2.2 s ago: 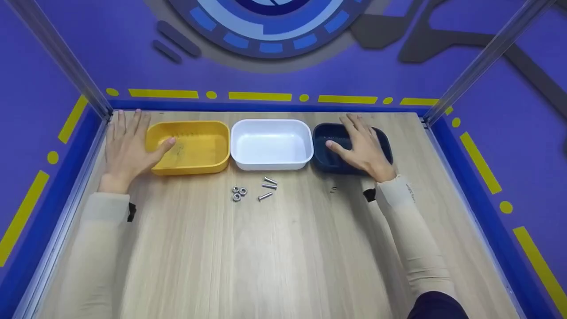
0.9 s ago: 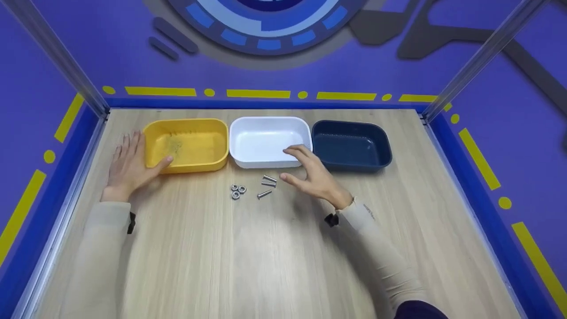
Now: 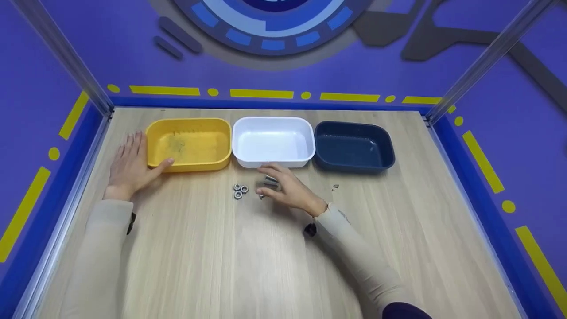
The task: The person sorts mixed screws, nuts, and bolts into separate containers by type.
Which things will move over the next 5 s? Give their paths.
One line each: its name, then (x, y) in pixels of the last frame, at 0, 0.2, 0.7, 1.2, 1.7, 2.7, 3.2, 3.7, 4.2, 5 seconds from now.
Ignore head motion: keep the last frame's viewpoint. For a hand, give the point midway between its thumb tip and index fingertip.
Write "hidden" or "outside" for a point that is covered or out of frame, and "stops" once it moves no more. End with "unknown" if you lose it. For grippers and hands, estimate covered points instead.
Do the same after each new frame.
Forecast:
silver hex nut: (244, 189) (244, 189) (244, 189) (244, 189) (244, 189) (236, 178) (220, 162) (204, 152) (192, 140) (189, 151)
right hand: (261, 184) (255, 187) (248, 192) (246, 193) (247, 194) (239, 182) (222, 167) (206, 157) (195, 146) (193, 133)

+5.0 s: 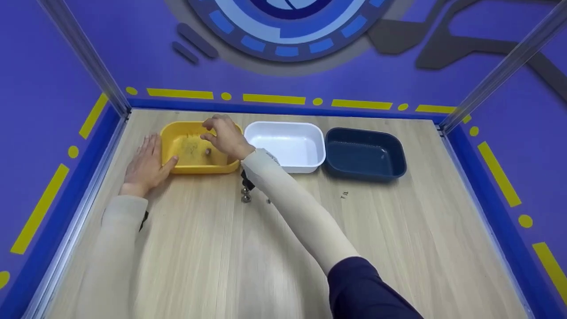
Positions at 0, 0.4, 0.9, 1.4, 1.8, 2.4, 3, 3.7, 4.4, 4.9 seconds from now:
right hand: (205, 136) (207, 136) (210, 144) (218, 157) (228, 168) (242, 189) (250, 201) (248, 204) (249, 205) (247, 198)

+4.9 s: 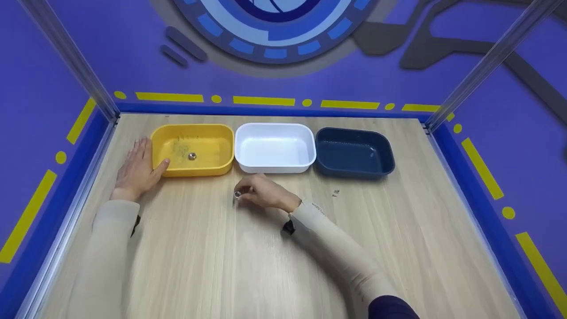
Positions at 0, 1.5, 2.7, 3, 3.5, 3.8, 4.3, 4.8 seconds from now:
silver hex nut: (237, 194) (209, 157) (200, 135) (198, 133) (215, 157) stops
right hand: (240, 199) (212, 162) (203, 140) (200, 139) (200, 136) (202, 137) (204, 144) (216, 154)

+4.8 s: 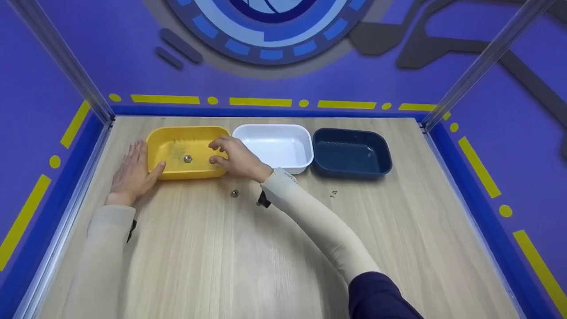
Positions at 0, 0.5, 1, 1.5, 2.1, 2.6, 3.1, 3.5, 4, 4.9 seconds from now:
silver hex nut: (234, 193) (234, 193) (234, 193) (234, 193) (234, 193) (235, 193) (235, 193) (232, 190) (225, 185) (205, 168)
right hand: (212, 156) (218, 169) (224, 183) (231, 193) (237, 199) (237, 198) (237, 198) (234, 196) (228, 189) (208, 172)

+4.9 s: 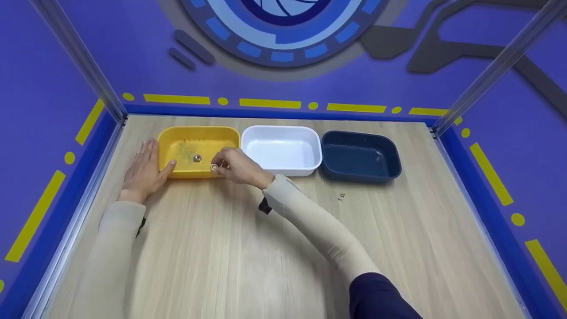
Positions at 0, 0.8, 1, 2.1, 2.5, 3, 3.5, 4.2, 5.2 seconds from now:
silver hex nut: (214, 167) (208, 144) (208, 141) (192, 144) stops
right hand: (217, 172) (210, 151) (210, 148) (212, 144) (215, 145) (226, 146) (239, 151) (267, 173) (280, 201)

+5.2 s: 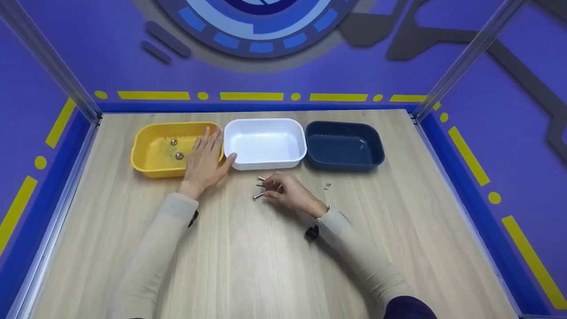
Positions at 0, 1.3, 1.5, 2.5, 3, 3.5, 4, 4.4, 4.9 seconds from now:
long silver bolt: (260, 196) (261, 198) (261, 199) (260, 188) (260, 168) (257, 154) (254, 144) (252, 138) (252, 134)
right hand: (267, 194) (265, 202) (264, 203) (264, 192) (264, 172) (262, 159) (259, 149) (255, 143) (256, 138)

